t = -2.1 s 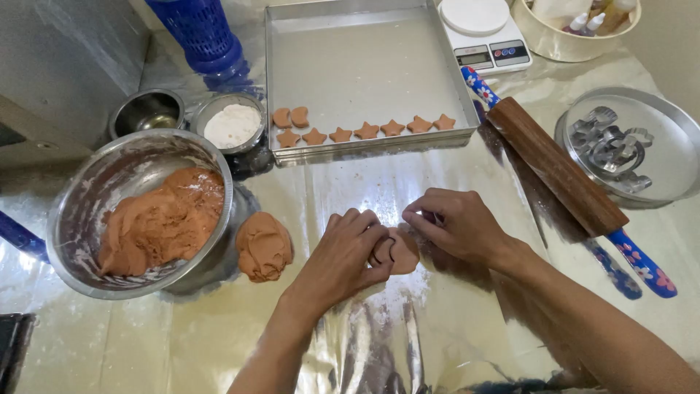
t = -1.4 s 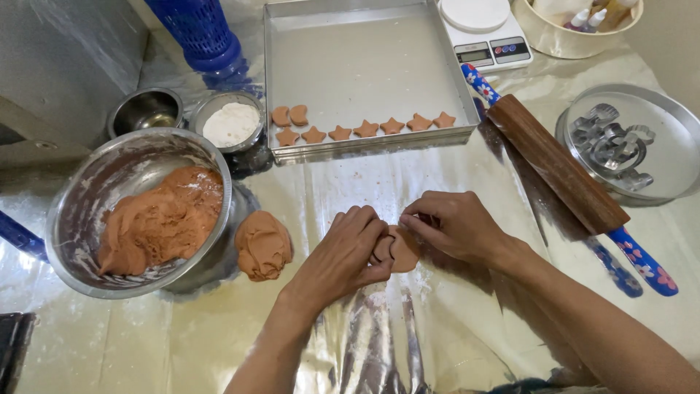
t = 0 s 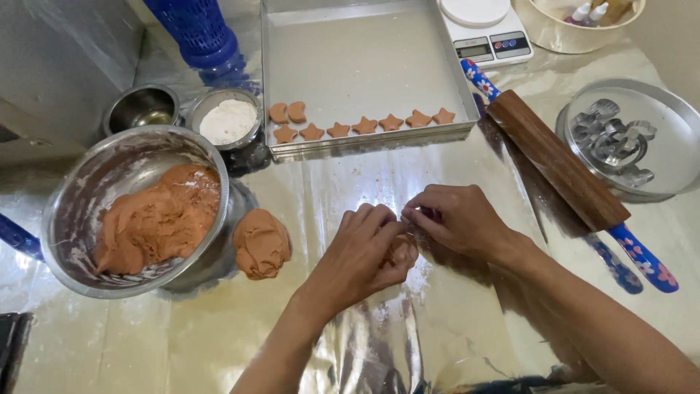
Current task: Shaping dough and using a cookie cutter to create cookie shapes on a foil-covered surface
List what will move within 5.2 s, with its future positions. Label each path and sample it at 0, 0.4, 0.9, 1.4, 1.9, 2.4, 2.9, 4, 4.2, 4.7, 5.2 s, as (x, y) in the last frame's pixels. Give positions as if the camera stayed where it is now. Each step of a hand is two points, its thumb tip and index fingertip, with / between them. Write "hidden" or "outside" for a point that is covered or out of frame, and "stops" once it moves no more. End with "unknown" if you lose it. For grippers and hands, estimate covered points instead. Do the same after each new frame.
left hand: (405, 260)/(404, 236) (410, 259)/(404, 237) (412, 258)/(404, 240) (413, 259)/(401, 240) (411, 259)/(402, 240) (375, 250)/(385, 227) (360, 236)/(374, 215) (366, 235)/(380, 215) (366, 236)/(380, 215) (364, 238)/(381, 224) (364, 240)/(382, 227)
right hand: (410, 212)/(408, 209) (409, 212)/(409, 209) (410, 211)/(409, 208) (411, 210)/(410, 208) (412, 211)/(412, 209) (411, 244)/(408, 228) (410, 264)/(406, 245) (406, 261)/(406, 257) (409, 258)/(407, 258) (409, 258)/(400, 234) (413, 259)/(390, 216)

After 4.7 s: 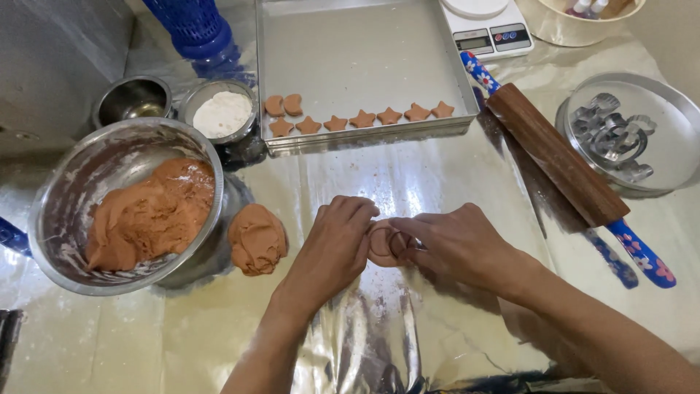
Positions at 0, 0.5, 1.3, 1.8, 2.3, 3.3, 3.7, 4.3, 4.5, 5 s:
crescent metal cookie cutter: (399, 244) (400, 243) (400, 243) (400, 244) (401, 244) (400, 243) (400, 242) (401, 242) (401, 243) (407, 229)
left hand: (362, 233)/(379, 218) (362, 235)/(380, 222) (361, 243)/(387, 224) (362, 241)/(381, 232) (366, 240)/(381, 234) (363, 240)/(385, 228) (361, 243)/(383, 228) (363, 242)/(384, 226) (363, 242)/(384, 228) (364, 233)/(391, 205)
right hand: (407, 253)/(398, 229) (411, 254)/(388, 210) (412, 254)/(388, 209) (410, 259)/(407, 234) (405, 261)/(408, 239) (403, 264)/(412, 237) (405, 262)/(413, 234) (404, 259)/(413, 231) (404, 257)/(413, 228) (407, 245)/(408, 214)

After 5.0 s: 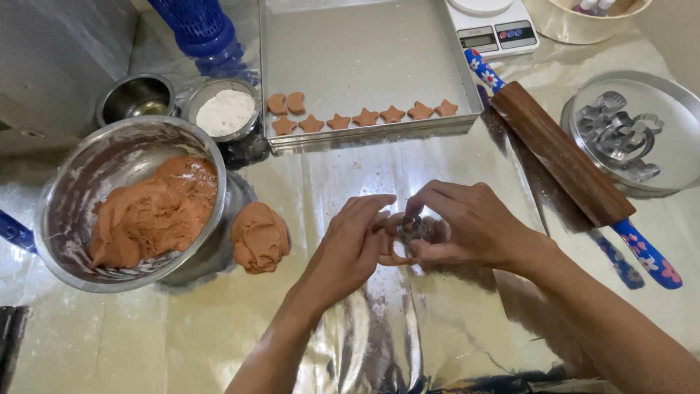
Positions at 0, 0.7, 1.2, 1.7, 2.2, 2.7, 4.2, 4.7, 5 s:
crescent metal cookie cutter: (410, 229) (434, 189) (438, 194) (431, 194) (422, 193) stops
crescent dough cookie: (409, 227) hidden hidden (377, 204) (316, 97) (307, 100) stops
left hand: (367, 232)/(394, 205) (393, 232)/(407, 212) (398, 226)/(414, 205) (372, 207)/(373, 181) (357, 203)/(358, 188) (366, 210)/(368, 198) (362, 239)/(379, 212) (358, 244)/(388, 217) (370, 239)/(395, 213)
right hand: (410, 244)/(411, 214) (429, 197)/(443, 171) (434, 208)/(440, 185) (385, 202)/(381, 193) (325, 93)/(325, 88) (314, 92)/(313, 91) (325, 82)/(323, 77) (385, 169)/(388, 172) (414, 222)/(401, 218)

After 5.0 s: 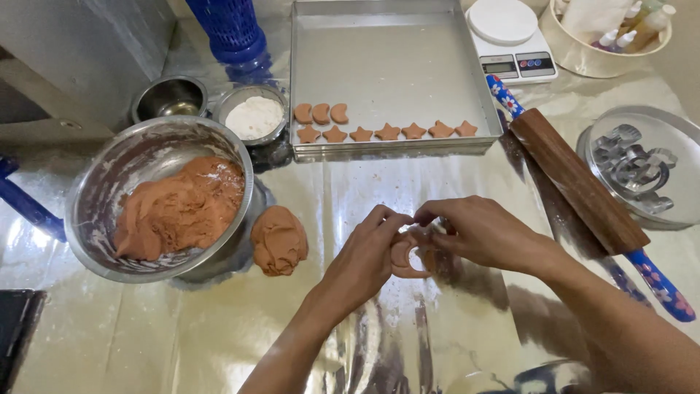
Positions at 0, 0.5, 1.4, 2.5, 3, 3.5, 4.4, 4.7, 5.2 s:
small piece of brown dough: (410, 254) (407, 255) (407, 257) (413, 277) (444, 296) (446, 287) stops
crescent dough cookie: (399, 254) (399, 254) (399, 254) (399, 254) (399, 254) (399, 254) (400, 209) (371, 103) (355, 112)
left hand: (389, 250)/(416, 227) (393, 237)/(406, 226) (385, 226)/(403, 219) (383, 236)/(397, 232) (388, 254)/(398, 253) (400, 248)/(412, 240) (379, 213)/(382, 206) (381, 239)/(386, 231) (382, 242)/(387, 232)
right hand: (432, 236)/(419, 231) (417, 243)/(414, 239) (430, 246)/(420, 242) (440, 291)/(440, 288) (468, 296)/(475, 291) (445, 252)/(443, 255) (398, 214)/(393, 201) (365, 103)/(368, 95) (352, 113)/(353, 106)

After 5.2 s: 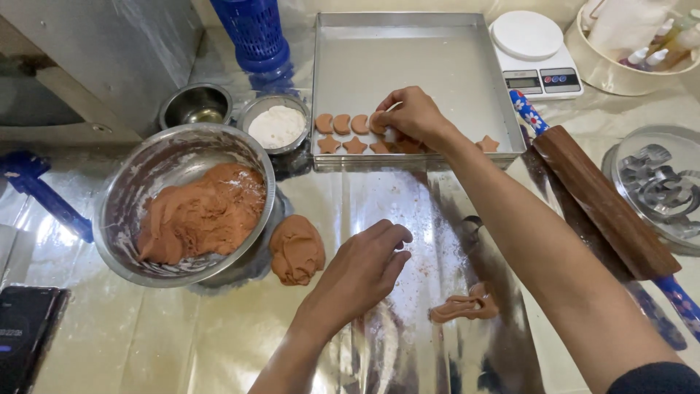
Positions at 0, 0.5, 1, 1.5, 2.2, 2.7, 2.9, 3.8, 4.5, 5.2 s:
small piece of brown dough: (465, 305) (465, 305) (465, 305) (482, 304) (477, 302) (429, 239) hidden hidden hidden hidden
large lump of brown dough: (296, 250) (296, 250) (296, 250) (296, 250) (296, 250) (296, 250) (296, 250) (327, 243) (339, 244) (336, 228)
left hand: (402, 256)/(408, 246) (401, 255)/(408, 247) (402, 255)/(409, 246) (458, 329)/(481, 292) (429, 301)/(479, 292) (426, 237)/(429, 230) (360, 203)/(368, 191) (309, 248)/(327, 208) (351, 219)/(340, 212) (330, 196)/(318, 198)
right hand: (374, 124)/(375, 117) (373, 122)/(374, 117) (378, 121)/(381, 111) (419, 126)/(423, 132) (434, 201)/(435, 194) (433, 177)/(386, 204) (376, 202)/(375, 228) (316, 257)/(318, 244) (339, 237)/(351, 247) (339, 221)/(338, 231)

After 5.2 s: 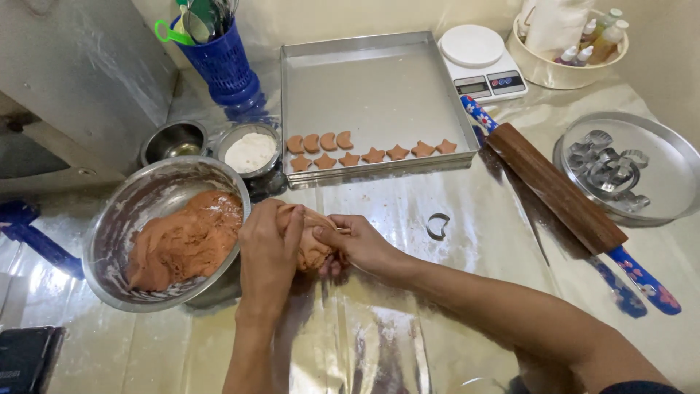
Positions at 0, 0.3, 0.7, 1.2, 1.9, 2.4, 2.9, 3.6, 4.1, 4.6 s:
small piece of brown dough: hidden hidden hidden hidden hidden (336, 230) (368, 189) (346, 223) (331, 247) (351, 222)
large lump of brown dough: (307, 238) (309, 234) (313, 239) (301, 240) (300, 241) (280, 243) (277, 249) (273, 258) stops
left hand: (300, 209)/(291, 213) (290, 203)/(282, 208) (312, 203)/(288, 217) (271, 197)/(266, 212) (296, 206)/(286, 217) (286, 198)/(278, 210) (307, 236)/(290, 228) (284, 200)/(338, 188) (302, 199)/(343, 233) (327, 250)/(359, 207)
right hand: (312, 231)/(313, 241) (312, 225)/(313, 231) (309, 223)/(323, 242) (316, 220)/(330, 243) (306, 280)/(329, 268) (325, 226)/(320, 232) (348, 182)/(352, 183) (319, 263)/(304, 233) (362, 175)/(325, 189) (362, 198)/(333, 226)

